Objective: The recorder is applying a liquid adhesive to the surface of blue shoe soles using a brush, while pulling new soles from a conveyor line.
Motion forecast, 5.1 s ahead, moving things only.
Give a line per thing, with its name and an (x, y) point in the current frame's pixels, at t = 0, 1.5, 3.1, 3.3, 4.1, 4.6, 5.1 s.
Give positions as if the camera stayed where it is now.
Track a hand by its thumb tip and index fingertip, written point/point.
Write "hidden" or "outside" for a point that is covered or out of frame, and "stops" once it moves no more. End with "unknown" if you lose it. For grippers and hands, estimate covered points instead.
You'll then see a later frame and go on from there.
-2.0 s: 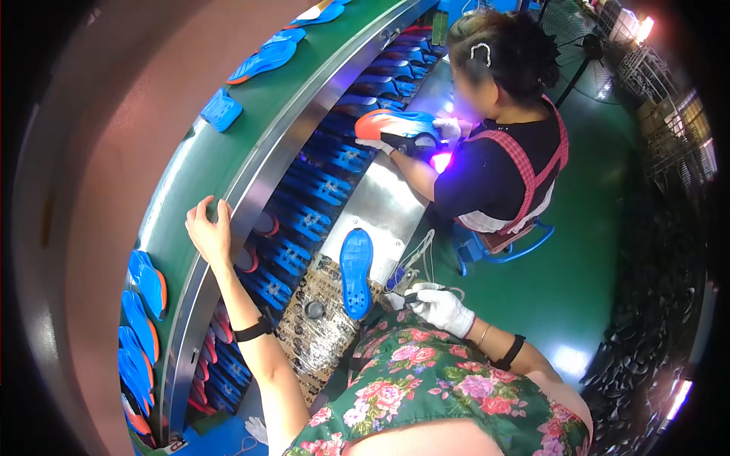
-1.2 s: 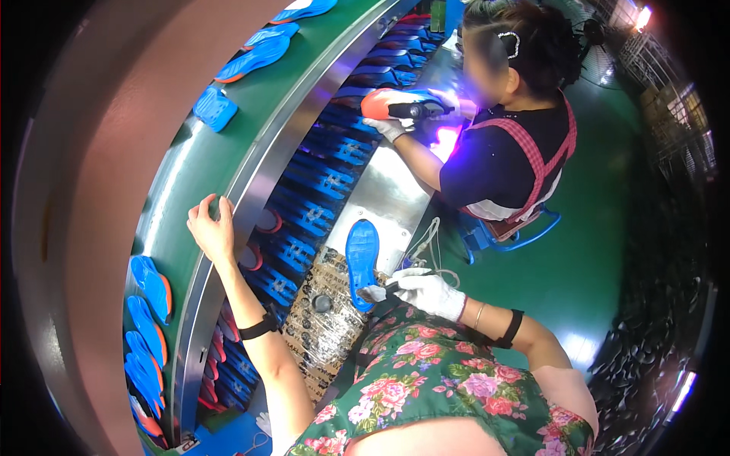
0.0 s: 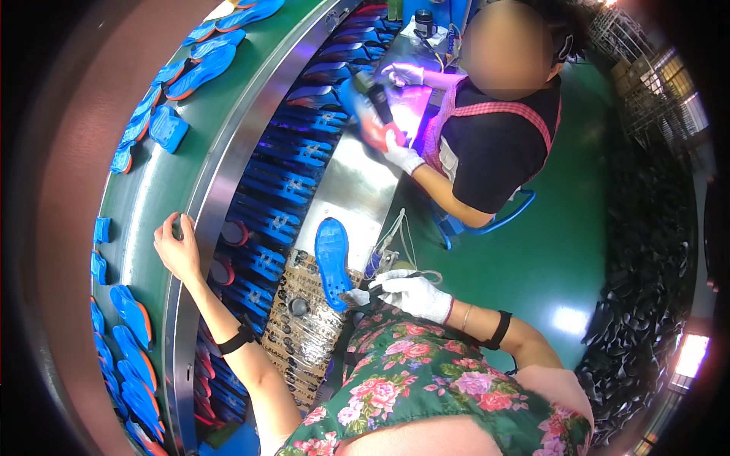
glue brush: (375, 292) (422, 283) (330, 328) (336, 315) (344, 283) (351, 284) (313, 293)
blue, white and orange sneaker: (370, 112) (301, 270) (262, 414) (264, 423) stops
blue shoe sole: (168, 129) (168, 129) hidden hidden (156, 151) (198, 315) (310, 304)
left hand: (184, 217)/(175, 215) (257, 302)/(260, 282) (283, 413)/(263, 422) (250, 383)/(236, 378) (161, 171)/(151, 176) (219, 321)/(200, 317) (279, 323)/(305, 288)
right hand: (387, 286)/(378, 279) (435, 276)/(428, 271) (337, 322)/(331, 319) (343, 307)/(336, 304) (353, 276)/(345, 274) (359, 276)/(348, 276) (327, 285)/(313, 281)

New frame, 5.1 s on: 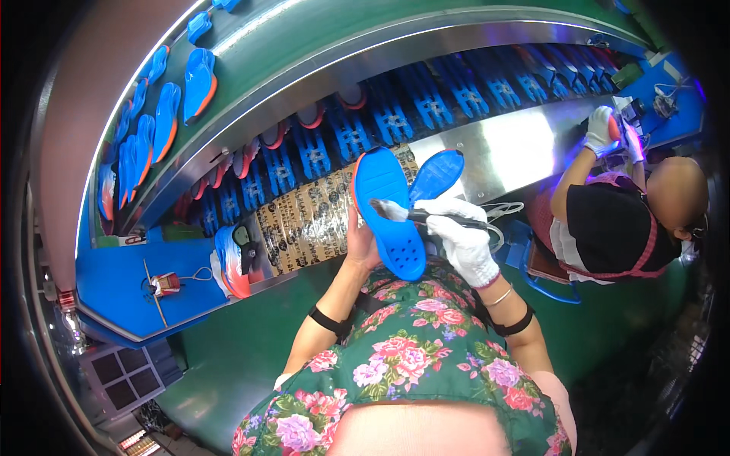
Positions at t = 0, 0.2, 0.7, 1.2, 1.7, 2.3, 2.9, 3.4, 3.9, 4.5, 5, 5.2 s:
glue brush: (417, 215) (406, 204) (396, 197) (412, 184) (388, 230) (395, 246) (397, 249) (397, 236) (399, 233) (464, 204) (480, 196) (473, 157)
blue shoe sole: (389, 213) (388, 215) (407, 201) (396, 221) (391, 204) (377, 189) (376, 168) (399, 174) (417, 182) (433, 190) (444, 182) (438, 189)
left hand: (347, 202)/(392, 195) (332, 201)/(395, 184) (362, 198)/(410, 189) (351, 202)/(397, 184) (342, 195)/(392, 181) (325, 182)/(401, 175) (318, 163)/(391, 151) (353, 132)/(418, 152) (411, 134)/(431, 157) (402, 185)/(425, 185) (403, 185)/(446, 180) (396, 191)/(443, 190)
right hand: (436, 222)/(427, 207) (418, 218)/(416, 198) (410, 232)/(403, 217) (425, 226)/(421, 207) (409, 244)/(401, 232) (413, 258)/(411, 248) (414, 268)/(408, 257) (415, 261)/(407, 251) (413, 259)/(405, 250) (460, 212)/(462, 202) (486, 212)/(490, 201) (482, 193)/(485, 177)

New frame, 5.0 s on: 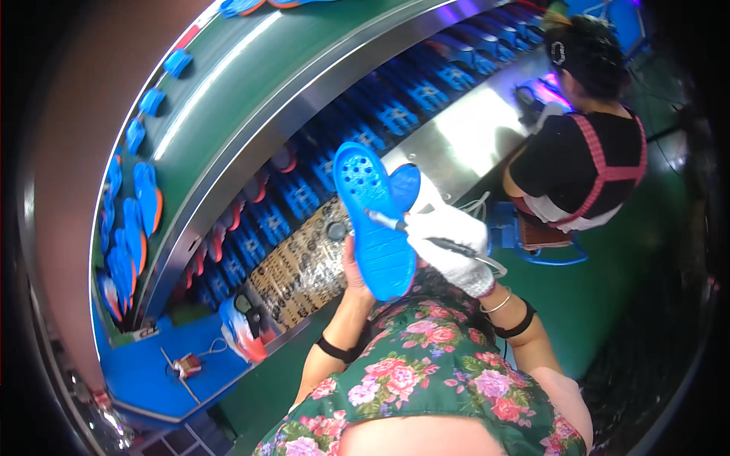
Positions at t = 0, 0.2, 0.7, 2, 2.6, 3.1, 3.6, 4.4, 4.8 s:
glue brush: (405, 228) (381, 198) (361, 218) (347, 272) (347, 283) (360, 269) (357, 286) (360, 237) (376, 246)
blue shoe sole: (375, 222) (375, 229) (369, 231) (318, 197) (326, 180) (363, 190) (357, 189) (297, 228) (162, 180)
left hand: (342, 238)/(387, 214) (342, 242)/(386, 225) (342, 245)/(377, 228) (288, 218)/(342, 181) (285, 203)/(349, 177) (307, 201)/(367, 189) (301, 200)/(362, 184) (261, 259)/(312, 211) (165, 238)/(188, 186)
right hand: (418, 240)/(416, 229) (402, 227)/(396, 213) (384, 246)/(372, 234) (370, 285)/(357, 280) (370, 295)/(360, 289) (388, 289)/(371, 281) (381, 297)/(371, 291) (380, 246)/(372, 232) (388, 250)/(383, 240)

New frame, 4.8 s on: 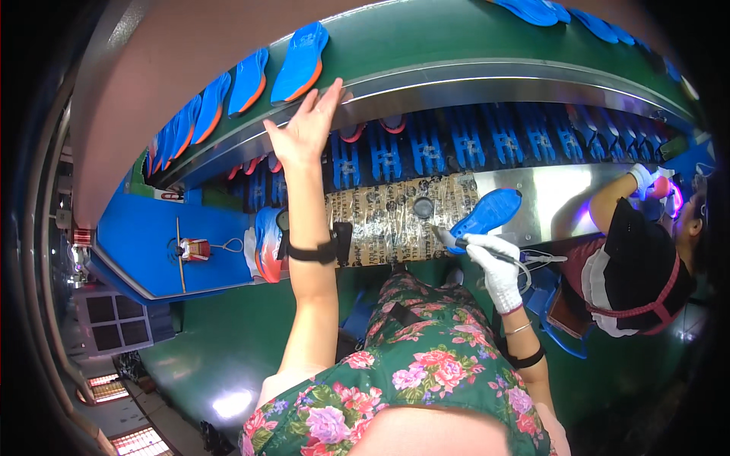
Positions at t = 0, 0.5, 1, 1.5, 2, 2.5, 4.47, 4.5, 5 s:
glue brush: (462, 243) (471, 249) (482, 250) (490, 246) (516, 234) (508, 216) (463, 267) (460, 275) (472, 266)
blue shoe sole: hidden hidden (527, 9) (463, 11) (389, 177) (473, 226) (439, 195) (437, 195) (446, 198)
left hand: (268, 116)/(322, 84) (307, 71)/(251, 62) (525, 25)/outside outside/(446, 0) (382, 175)/(394, 171) (427, 199)/(474, 192) (391, 182)/(463, 192) (389, 182)/(462, 194) (403, 164)/(471, 182)
right hand: (470, 252)/(471, 241) (477, 252)/(477, 242) (486, 256)/(486, 248) (493, 251)/(492, 242) (523, 241)/(519, 228) (514, 234)/(519, 221) (473, 288)/(472, 278) (473, 289)/(473, 280) (479, 291)/(479, 281)

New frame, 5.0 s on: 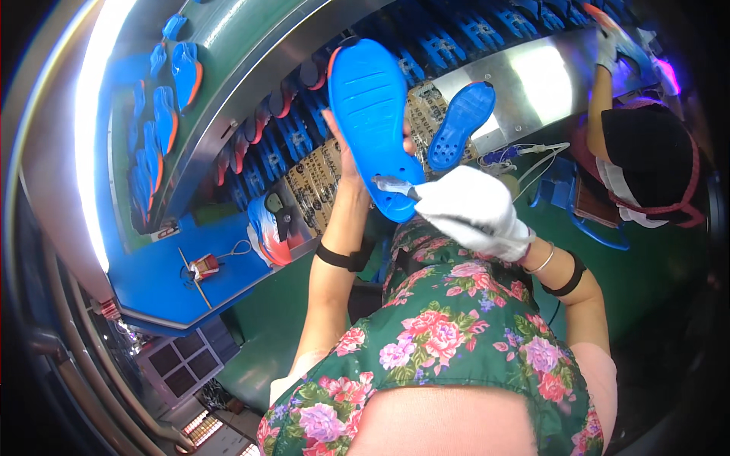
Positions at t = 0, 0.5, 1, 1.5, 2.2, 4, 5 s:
glue brush: (413, 193) (405, 222) (432, 135) (445, 156) (422, 141) (433, 173) (447, 171)
blue shoe sole: (374, 128) (409, 140) (404, 139) (416, 139) (429, 147) (413, 92) (442, 96)
left hand: (315, 117)/(395, 100) (365, 97)/(426, 110) (373, 125)/(416, 117) (373, 151)/(424, 132) (403, 159)/(444, 144) (359, 109)/(431, 85) (392, 99)/(452, 99)
right hand: (434, 217)/(424, 207) (429, 240)/(415, 234) (449, 152)/(444, 133) (458, 174)/(459, 157) (445, 176)/(431, 160) (454, 192)/(447, 184) (467, 186)/(464, 173)

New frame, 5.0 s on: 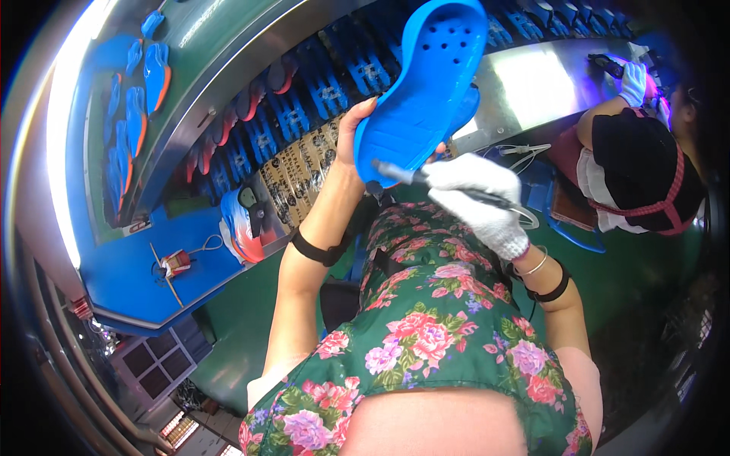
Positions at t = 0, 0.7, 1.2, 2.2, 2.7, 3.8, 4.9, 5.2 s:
glue brush: (420, 178) (419, 205) (449, 166) (445, 170) (447, 162) (467, 139) (460, 116) (482, 117)
blue shoe sole: (420, 97) (402, 116) (169, 54) (181, 38) (182, 28) stops
left hand: (366, 99)/(431, 101) (357, 120)/(423, 117) (147, 104)/(186, 45) (192, 72)/(136, 83) outside unknown
right hand: (441, 194)/(439, 180) (440, 219)/(434, 210) (464, 171)/(459, 158) (456, 172)/(452, 161) (457, 166)/(453, 157) (474, 149)/(471, 140) (465, 123)/(461, 116) (485, 123)/(481, 116)

